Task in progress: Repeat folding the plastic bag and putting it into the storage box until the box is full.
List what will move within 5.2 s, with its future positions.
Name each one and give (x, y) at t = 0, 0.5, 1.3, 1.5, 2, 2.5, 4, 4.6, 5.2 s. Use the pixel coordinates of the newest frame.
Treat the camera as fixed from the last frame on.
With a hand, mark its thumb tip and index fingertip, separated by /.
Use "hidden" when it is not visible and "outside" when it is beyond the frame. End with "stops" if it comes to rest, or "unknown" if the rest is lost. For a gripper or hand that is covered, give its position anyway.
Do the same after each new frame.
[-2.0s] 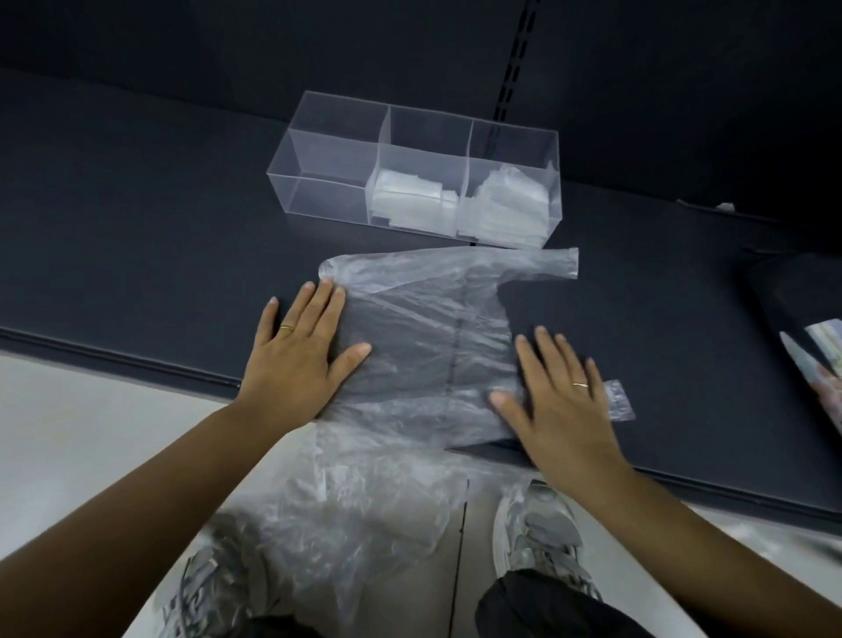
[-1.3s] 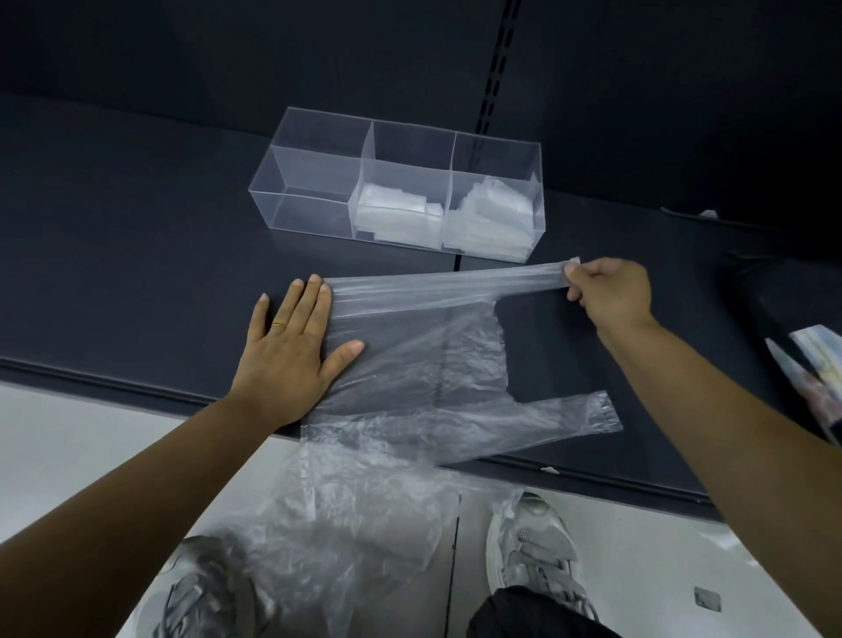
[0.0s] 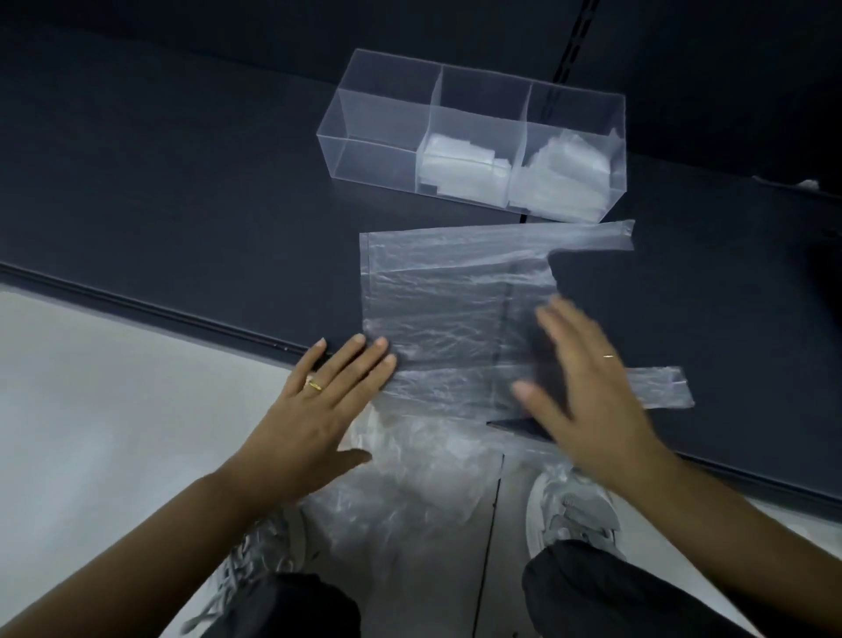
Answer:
clear plastic bag: (458, 320) (475, 327) (464, 290) (459, 283) (459, 284) (470, 281) (471, 290) (473, 286) (476, 285)
left hand: (376, 452)/(387, 356) (409, 403)/(409, 392) (353, 263)/(358, 277) (357, 249)/(349, 278) (417, 282)/(407, 250) (435, 326)/(399, 256) (410, 317)/(415, 319) (439, 315)/(426, 279) (448, 346)/(423, 287)
right hand: (513, 376)/(539, 305) (465, 403)/(451, 386) (633, 254)/(638, 275) (613, 241)/(618, 268) (611, 244)/(628, 246) (416, 286)/(427, 239) (509, 312)/(505, 314) (520, 271)/(525, 284) (510, 329)/(516, 264)

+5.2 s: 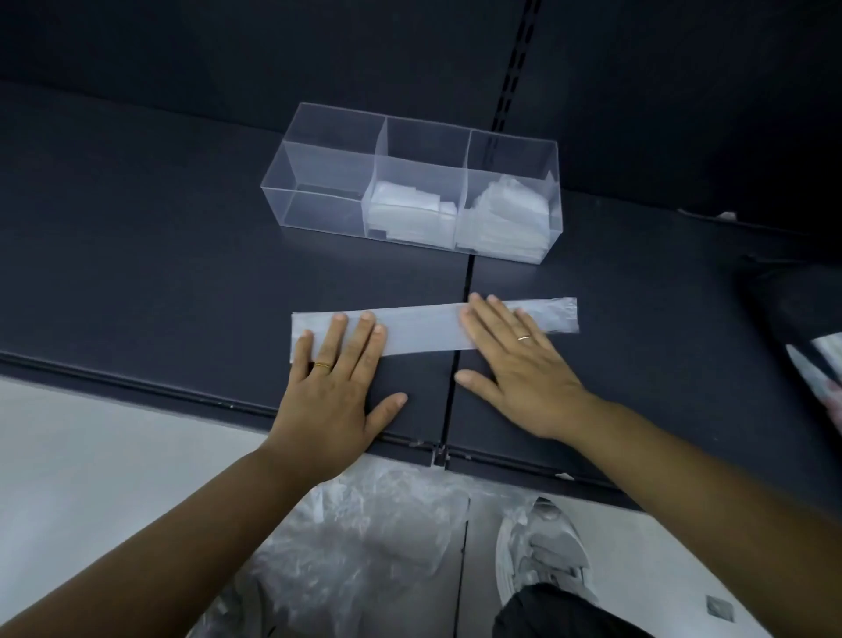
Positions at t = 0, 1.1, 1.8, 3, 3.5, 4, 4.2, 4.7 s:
clear plastic bag: (428, 328) (451, 362) (423, 348) (417, 353) (418, 350) (412, 348) (417, 354) (411, 304)
left hand: (401, 392)/(376, 331) (571, 464)/(546, 351) (396, 298)/(409, 307) (403, 328)/(423, 340) (422, 374)/(403, 311) (431, 381)/(369, 315) (426, 364)/(373, 322) (399, 293)/(396, 302)
right hand: (461, 371)/(466, 303) (576, 398)/(572, 392) (467, 365)/(464, 353) (436, 360)/(445, 356) (425, 350)/(434, 352) (447, 342)/(452, 352) (443, 336)/(451, 323) (429, 283)/(430, 282)

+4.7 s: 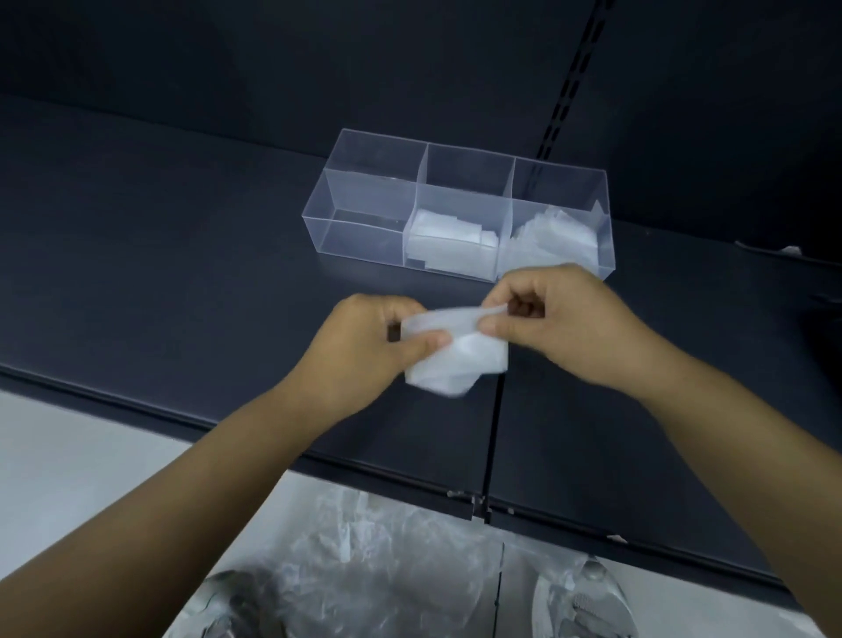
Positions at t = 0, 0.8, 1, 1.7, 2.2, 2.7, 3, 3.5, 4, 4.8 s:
clear plastic bag: (457, 349) (438, 237) (436, 244) (448, 223) stops
clear plastic bag: hidden hidden hidden (438, 551) (481, 542) (463, 379) (460, 355) (479, 317) (436, 363) (461, 452)
left hand: (443, 335)/(441, 344) (395, 375)/(398, 361) (417, 403)/(403, 356) (375, 477)/(355, 411) (473, 597)/(480, 466) (421, 406)/(427, 427) (360, 381)/(373, 397) (528, 464)/(473, 276) (386, 326)/(400, 327) (418, 319)/(422, 327)
right hand: (477, 326)/(479, 326) (423, 216)/(445, 243) (416, 224)/(450, 254) (536, 590)/(553, 573) (527, 512)/(514, 521) (505, 400)/(525, 369) (562, 377)/(567, 390) (571, 300)/(529, 322) (522, 373)/(516, 373) (528, 332)/(528, 335)

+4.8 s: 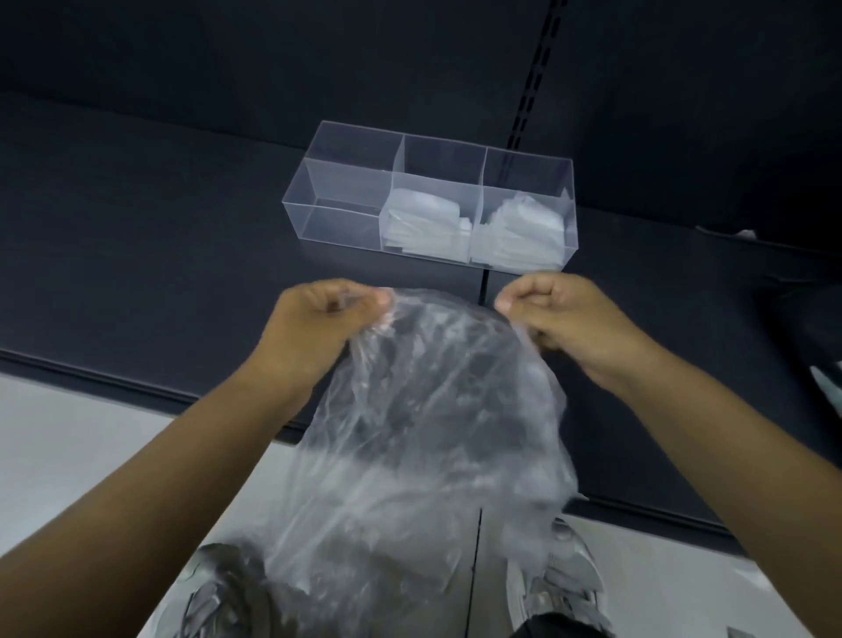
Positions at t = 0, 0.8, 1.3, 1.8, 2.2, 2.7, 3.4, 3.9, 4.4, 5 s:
clear plastic bag: (434, 421) (407, 416) (372, 404) (372, 397) (392, 364) (378, 375) (389, 385) (410, 367) (439, 378) (442, 378)
left hand: (390, 292)/(394, 299) (341, 326)/(319, 299) (353, 277)/(355, 296) (331, 281)/(333, 296) (298, 267)/(303, 278) (236, 348)/(237, 370) (237, 404)/(274, 434) (286, 415)/(300, 446) (305, 400)/(309, 413) (379, 416)/(355, 353)
right hand: (493, 304)/(494, 308) (474, 296)/(469, 306) (512, 322)/(507, 322) (502, 324)/(490, 312) (590, 274)/(575, 285) (526, 475)/(519, 502) (573, 496)/(566, 515) (618, 424)/(616, 441) (600, 398)/(615, 360) (587, 410)/(608, 360)

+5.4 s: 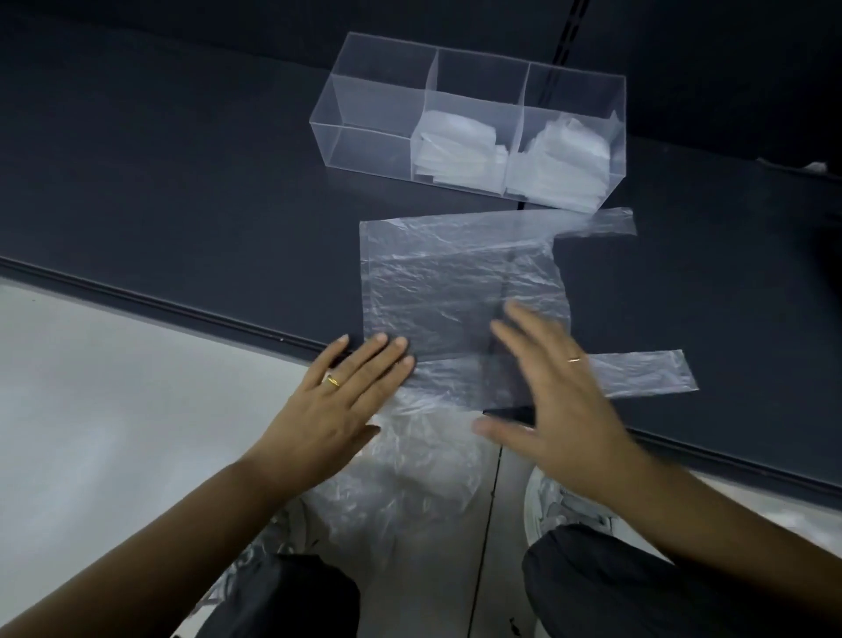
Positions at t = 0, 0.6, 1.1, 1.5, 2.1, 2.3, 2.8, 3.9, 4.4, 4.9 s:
clear plastic bag: (467, 309) (434, 311) (421, 284) (430, 281) (417, 283) (428, 287) (424, 284) (430, 271) (434, 273) (442, 273)
left hand: (382, 425)/(403, 355) (352, 371)/(371, 377) (325, 251)/(313, 287) (354, 262)/(351, 236) (387, 319)/(353, 260) (376, 325)/(330, 264) (428, 365)/(421, 295) (293, 260)/(299, 273) (423, 340)/(398, 277) (417, 346)/(395, 295)
right hand: (467, 416)/(491, 321) (604, 394)/(606, 396) (585, 243)/(584, 236) (592, 236)/(595, 231) (411, 284)/(428, 232) (505, 274)/(524, 227) (509, 332)/(508, 325) (484, 262)/(492, 275) (487, 239)/(497, 234) (493, 304)/(501, 241)

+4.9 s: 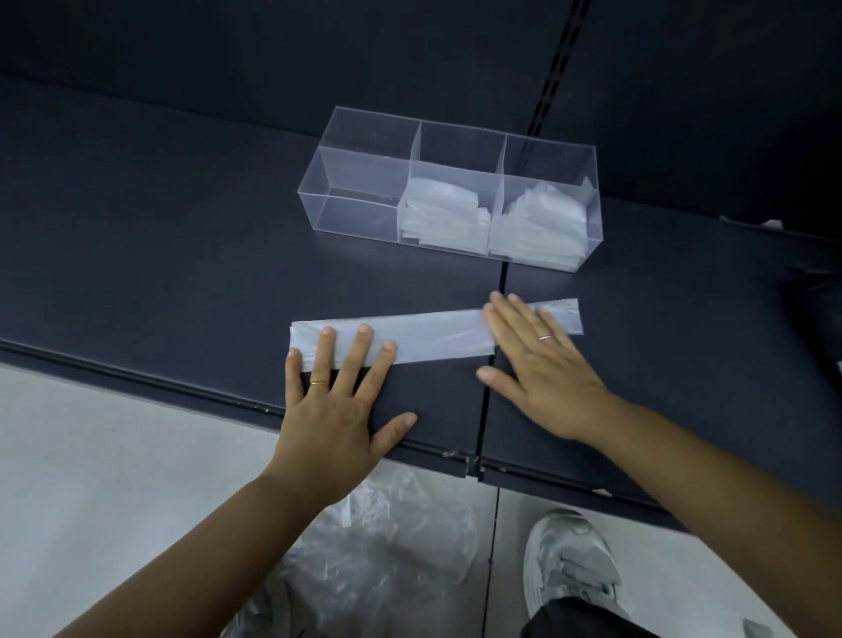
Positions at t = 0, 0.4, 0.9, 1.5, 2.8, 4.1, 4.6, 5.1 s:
clear plastic bag: (432, 335) (430, 335) (452, 365) (429, 342) (414, 353) (402, 348) (454, 186) (437, 201)
left hand: (409, 413)/(384, 357) (410, 410)/(383, 355) (521, 470)/(502, 355) (409, 291)/(439, 294) (401, 328)/(419, 342) (424, 377)/(358, 315) (413, 390)/(358, 338) (411, 390)/(358, 345)
right hand: (484, 368)/(488, 301) (542, 314)/(549, 316) (574, 441)/(565, 420) (463, 372)/(457, 369) (436, 366)/(442, 362) (424, 353)/(430, 355) (466, 177)/(480, 159) (418, 191)/(434, 212)

